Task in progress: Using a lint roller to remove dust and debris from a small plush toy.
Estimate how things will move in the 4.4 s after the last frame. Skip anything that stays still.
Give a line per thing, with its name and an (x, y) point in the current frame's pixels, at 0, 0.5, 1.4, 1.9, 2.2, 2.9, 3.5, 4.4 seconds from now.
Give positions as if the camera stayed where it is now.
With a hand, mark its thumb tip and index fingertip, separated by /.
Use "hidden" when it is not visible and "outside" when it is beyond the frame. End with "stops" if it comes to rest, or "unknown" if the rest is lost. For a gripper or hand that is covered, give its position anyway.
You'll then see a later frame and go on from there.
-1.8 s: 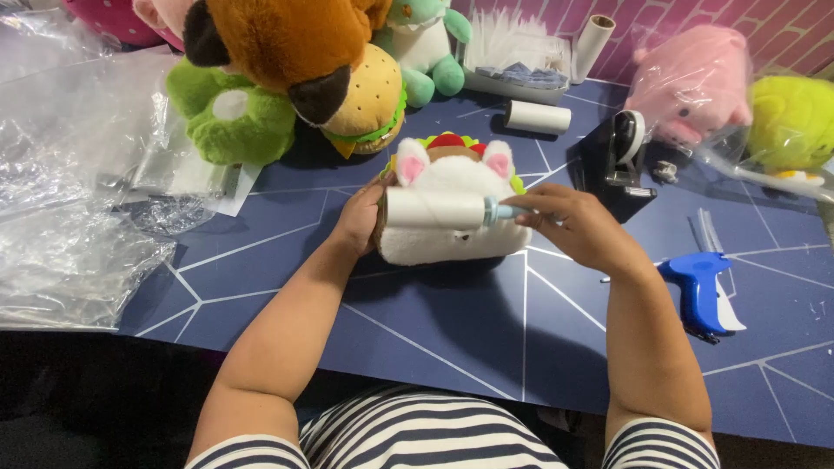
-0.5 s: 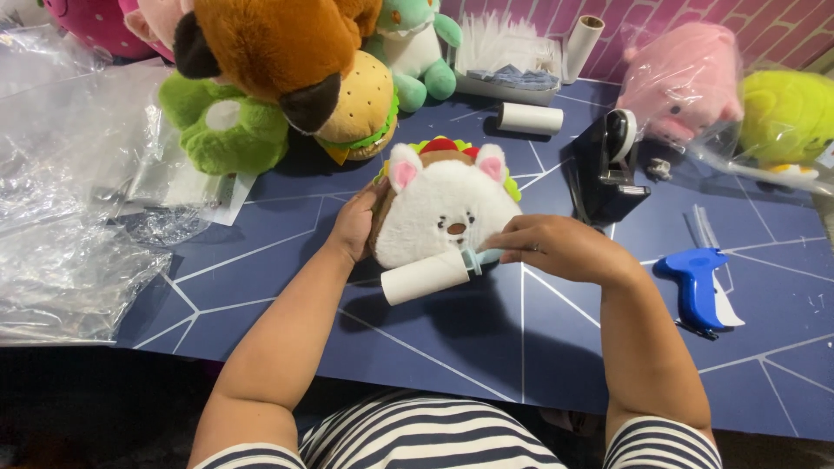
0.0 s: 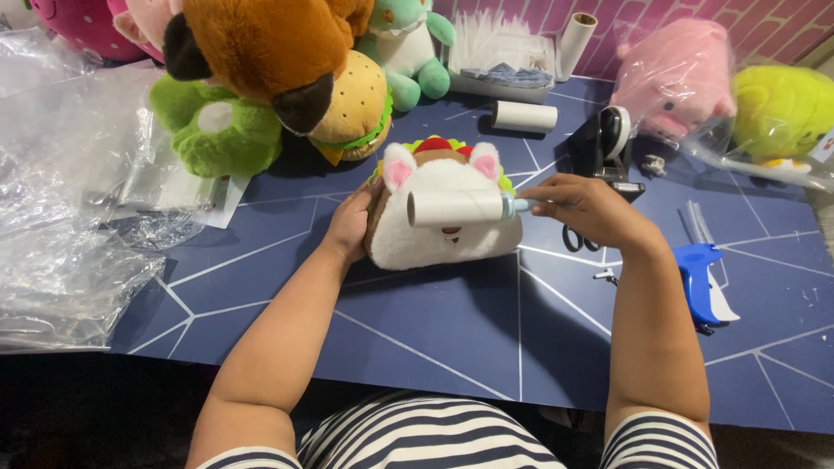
lint roller with light blue handle: (468, 207) (479, 253) (489, 266) (471, 212) (490, 259) (485, 199) (501, 252) (488, 260)
right hand: (528, 210)/(520, 195) (538, 229)/(526, 215) (540, 234)/(530, 221) (533, 200)/(523, 187) (546, 227)/(536, 217) (539, 206)/(532, 192) (543, 228)/(530, 216) (536, 233)/(521, 222)

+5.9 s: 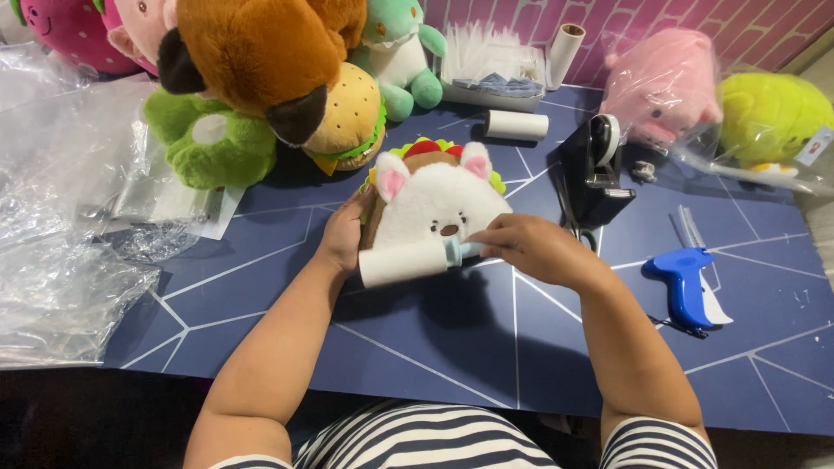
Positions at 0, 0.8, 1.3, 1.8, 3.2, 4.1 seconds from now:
lint roller with light blue handle: (417, 261) (457, 226) (477, 198) (474, 262) (493, 256) (427, 246)
right hand: (481, 250)/(472, 239) (516, 221)/(508, 206) (532, 204)/(524, 187) (531, 240)/(516, 225) (540, 233)/(528, 223) (490, 241)/(480, 227)

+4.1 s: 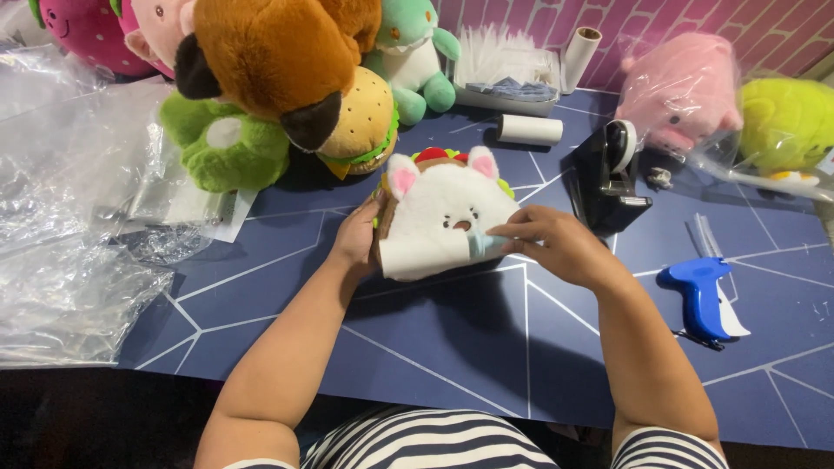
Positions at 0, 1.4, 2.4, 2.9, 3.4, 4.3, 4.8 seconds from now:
white cat-faced taco plush: (446, 212) (439, 219) (447, 211) (448, 216) (446, 211) (449, 217) (460, 230)
lint roller with light blue handle: (438, 250) (495, 198) (450, 231) (461, 196) (440, 285) (536, 137) (539, 142)
left hand: (388, 189)/(399, 184) (378, 188)/(389, 183) (384, 189)/(393, 183) (382, 190)/(393, 181) (378, 188)/(389, 182) (436, 267)/(449, 252) (438, 266)/(406, 204)
right hand: (503, 246)/(492, 232) (545, 213)/(538, 199) (514, 237)/(505, 222) (523, 217)/(516, 200) (490, 268)/(476, 256) (528, 186)/(525, 183) (572, 162)/(553, 181)

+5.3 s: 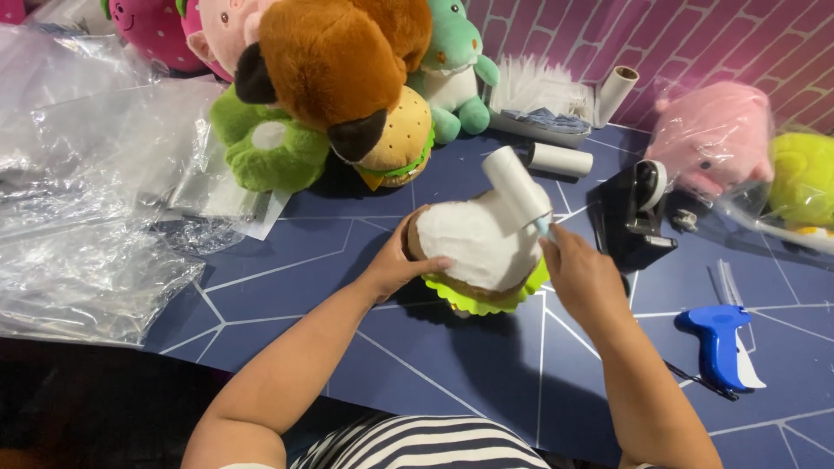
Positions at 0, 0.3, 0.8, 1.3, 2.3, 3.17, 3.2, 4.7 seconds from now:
lint roller with light blue handle: (521, 197) (433, 272) (517, 231) (479, 251) (504, 238) (571, 209) (565, 211) (488, 247)
left hand: (450, 267)/(425, 208) (439, 269)/(425, 208) (424, 239)/(431, 213) (420, 234)/(424, 212) (408, 220)/(410, 200) (423, 232)/(416, 200) (426, 234)/(418, 201) (415, 229)/(419, 204)
right hand: (544, 243)/(554, 228) (477, 316)/(479, 295) (539, 290)/(544, 266) (512, 313)/(515, 285) (532, 284)/(533, 270) (579, 260)/(579, 255) (578, 262)/(579, 255) (512, 295)/(521, 279)

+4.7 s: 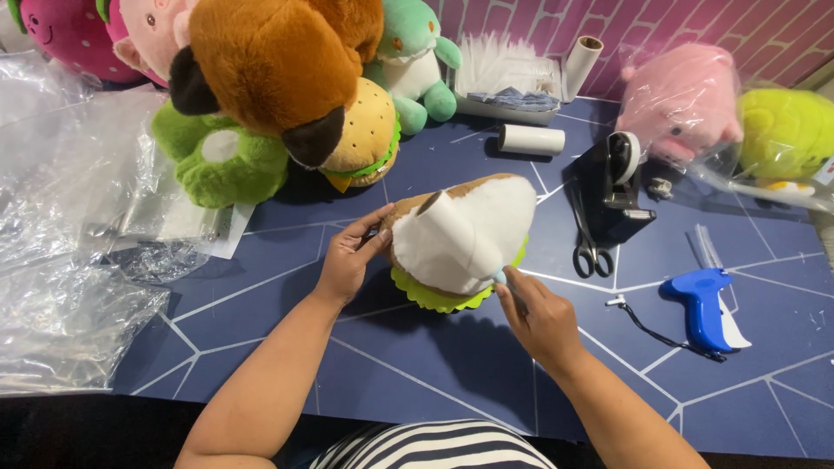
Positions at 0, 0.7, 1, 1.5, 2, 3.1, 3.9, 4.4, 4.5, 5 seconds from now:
white cat-faced taco plush: (461, 240) (457, 232) (450, 230) (446, 225) (443, 227) (450, 226) (462, 243) (464, 244) (468, 232) (450, 213)
lint roller with light blue handle: (467, 240) (438, 269) (537, 207) (498, 222) (513, 223) (473, 290) (495, 217) (490, 225) (457, 245) (537, 182)
left hand: (389, 231)/(390, 204) (382, 219)/(383, 196) (378, 214)/(379, 191) (397, 227)/(376, 189) (394, 224)/(377, 188) (398, 230)/(381, 185) (420, 264)/(397, 206) (417, 266)/(398, 223) (406, 261)/(394, 232) (406, 251)/(401, 231)
right hand: (496, 287)/(503, 269) (484, 301)/(485, 286) (549, 249)/(538, 252) (528, 255)/(529, 241) (542, 254)/(539, 237) (505, 275)/(505, 264) (534, 259)/(543, 242) (530, 281)/(534, 261) (506, 293)/(505, 271) (546, 250)/(550, 234)

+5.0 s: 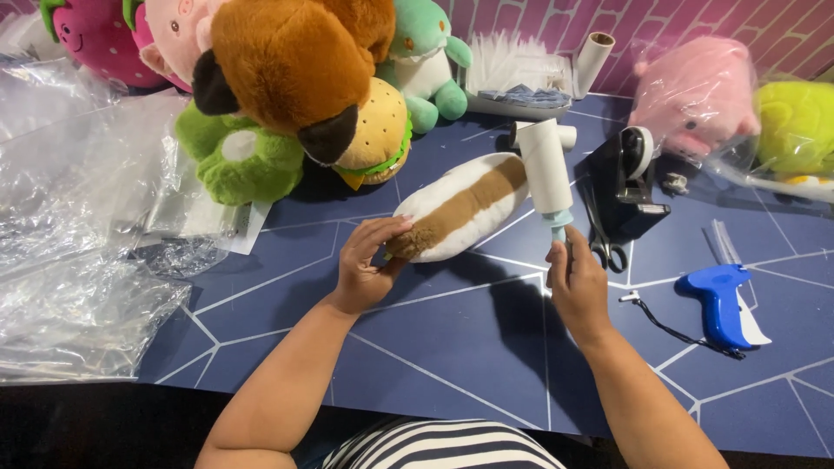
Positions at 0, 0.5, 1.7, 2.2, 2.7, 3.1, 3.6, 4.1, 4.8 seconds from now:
white cat-faced taco plush: (460, 208) (450, 201) (444, 199) (451, 205) (462, 209) (456, 211) (462, 215) (452, 217) (448, 239)
lint roller with light blue handle: (547, 179) (464, 241) (536, 199) (501, 220) (465, 252) (563, 190) (469, 250) (549, 195) (554, 190)
left hand: (417, 247)/(412, 226) (429, 259)/(390, 203) (406, 240)/(385, 204) (399, 236)/(393, 215) (407, 246)/(401, 229) (401, 238)/(394, 216) (405, 245)/(400, 221) (382, 238)/(387, 223) (403, 244)/(389, 207)
right hand: (556, 246)/(561, 230) (489, 293)/(493, 269) (538, 254)/(536, 240) (514, 269)/(519, 251) (487, 296)/(493, 272) (563, 246)/(565, 232) (493, 299)/(500, 277) (559, 238)/(539, 234) (562, 235)/(546, 233)

